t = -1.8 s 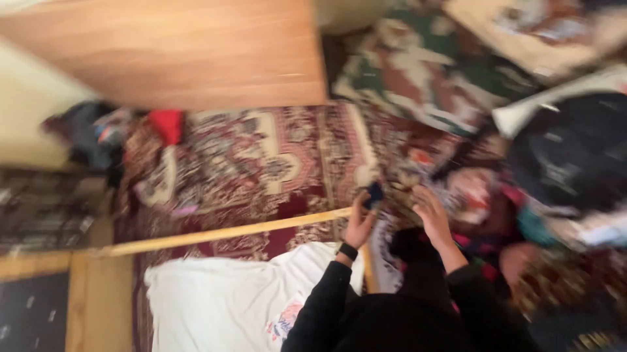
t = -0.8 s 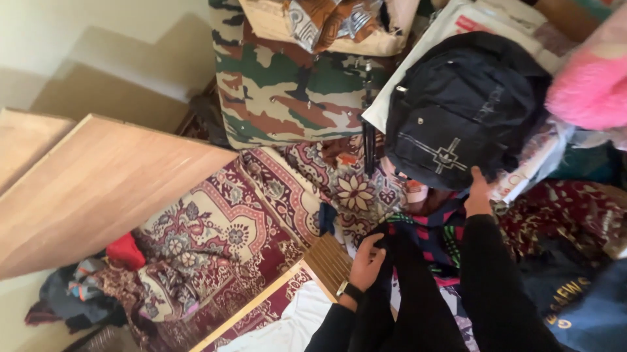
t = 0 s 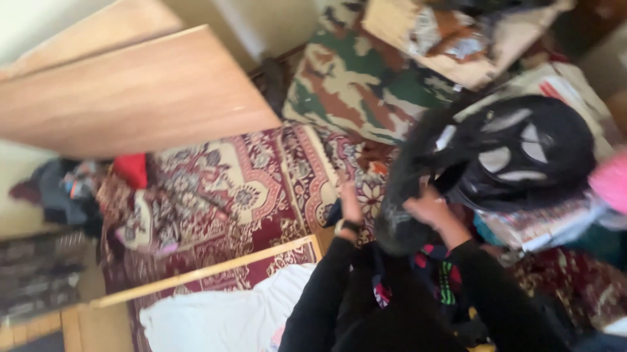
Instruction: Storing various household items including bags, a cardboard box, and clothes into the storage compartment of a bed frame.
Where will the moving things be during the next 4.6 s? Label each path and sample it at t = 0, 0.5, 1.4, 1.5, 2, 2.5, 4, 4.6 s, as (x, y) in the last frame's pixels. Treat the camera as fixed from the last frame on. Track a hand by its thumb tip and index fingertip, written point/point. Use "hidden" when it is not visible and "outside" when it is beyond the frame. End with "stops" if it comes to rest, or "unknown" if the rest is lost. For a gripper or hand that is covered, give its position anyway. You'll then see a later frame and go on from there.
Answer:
black backpack with white cross logo: (411, 186) (262, 182) (197, 160) (191, 162) (248, 173) stops
black backpack with grey patches: (524, 152) (524, 152) (524, 152) (524, 152) (524, 152) (524, 152) (513, 161) (360, 187)
left hand: (354, 190)/(350, 178) (269, 192)/(276, 191) (209, 216)/(210, 211) (208, 210)/(208, 206) (234, 149)/(238, 146) (347, 180)/(355, 179) (414, 183)/(407, 186) (307, 241)/(315, 240)
right hand: (400, 206)/(413, 190) (284, 213)/(267, 196) (201, 132)/(200, 129) (205, 131)/(202, 129) (263, 116)/(264, 111) (415, 218)/(419, 207) (518, 185)/(524, 185) (386, 197)/(380, 187)

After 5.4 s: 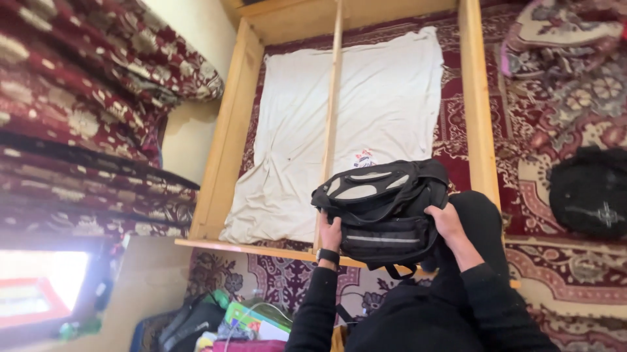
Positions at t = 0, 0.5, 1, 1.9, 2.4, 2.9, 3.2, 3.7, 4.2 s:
black backpack with grey patches: (382, 210) (397, 178) (448, 115) (423, 72) (425, 38) (429, 20) stops
left hand: (337, 218)/(327, 202) (359, 164)/(349, 155) (412, 79)/(401, 75) (392, 22)/(385, 22) outside (406, 9)/(405, 13) outside outside (329, 20)/(326, 18)
right hand: (424, 209)/(424, 205) (428, 133)/(433, 137) (487, 56)/(494, 60) outside/(458, 5) outside outside outside outside (329, 2)/(325, 9)

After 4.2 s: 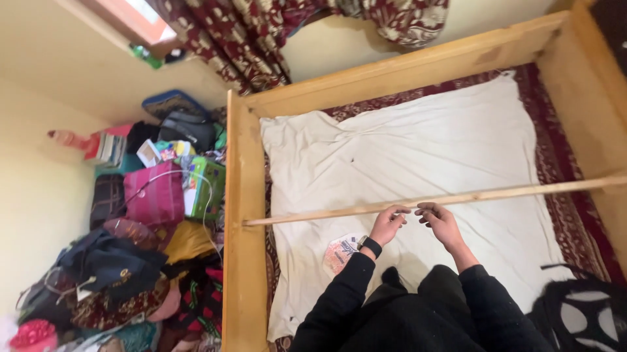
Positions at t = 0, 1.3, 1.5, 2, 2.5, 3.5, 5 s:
left hand: (404, 214)/(410, 209) (273, 233)/(270, 228) (250, 265)/(248, 261) (206, 288)/(205, 284) (141, 249)/(150, 255) (62, 325)/(61, 321) outside
right hand: (424, 214)/(419, 206) (274, 217)/(269, 222) (245, 247)/(241, 251) (196, 262)/(193, 266) (145, 239)/(140, 242) (55, 317)/(53, 317) outside

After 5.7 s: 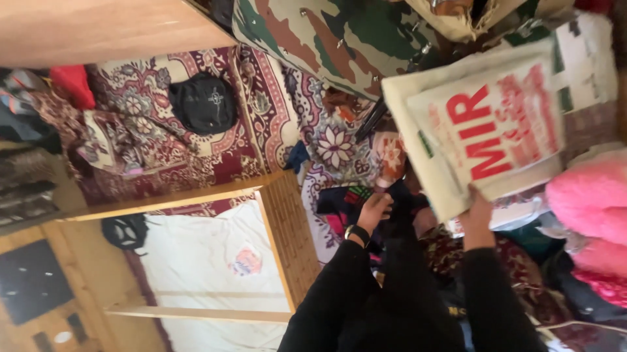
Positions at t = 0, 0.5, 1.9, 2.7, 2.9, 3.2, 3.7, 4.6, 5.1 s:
white MIR & Sons shopping bags: (478, 127) (403, 174) outside outside outside outside (130, 334) outside outside
left hand: (388, 196)/(389, 196) (356, 204)/(352, 201) outside outside outside outside outside outside outside
right hand: (476, 185)/(479, 184) (395, 221)/(404, 215) outside outside outside outside outside outside outside

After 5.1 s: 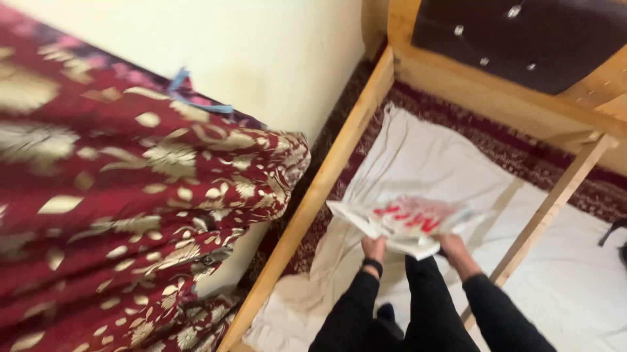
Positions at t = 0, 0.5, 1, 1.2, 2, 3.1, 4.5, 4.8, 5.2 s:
white MIR & Sons shopping bags: (407, 221) (411, 149) (419, 133) (419, 133) (419, 133) hidden hidden hidden hidden
left hand: (389, 232)/(381, 227) (380, 194)/(377, 198) (400, 187)/(403, 184) (449, 172)/(457, 169) outside outside outside outside outside
right hand: (429, 233)/(435, 237) (433, 183)/(441, 188) (446, 177)/(441, 173) (485, 172)/(479, 165) outside outside outside outside outside

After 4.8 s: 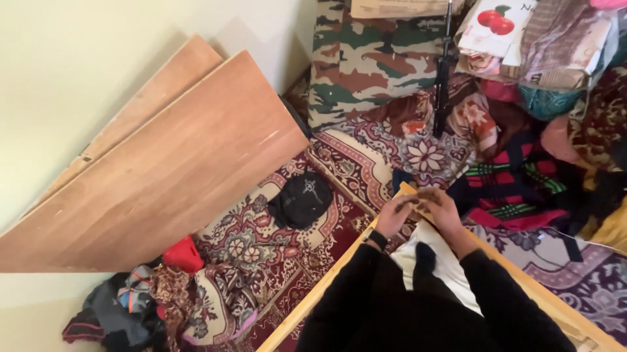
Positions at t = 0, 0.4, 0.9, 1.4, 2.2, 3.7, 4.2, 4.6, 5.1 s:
black Collection shopping bag: hidden hidden outside outside outside outside outside (468, 93) (276, 206)
left hand: (415, 202)/(416, 195) (406, 142)/(411, 137) (356, 82)/(363, 83) (363, 70)/(371, 72) (425, 4)/(429, 6) outside outside (431, 60)/(447, 58) (273, 212)/(275, 213)
right hand: (426, 203)/(421, 190) (425, 150)/(419, 138) (379, 98)/(380, 90) (386, 83)/(387, 74) (447, 5)/outside outside outside (420, 44)/(430, 40) (270, 208)/(271, 218)

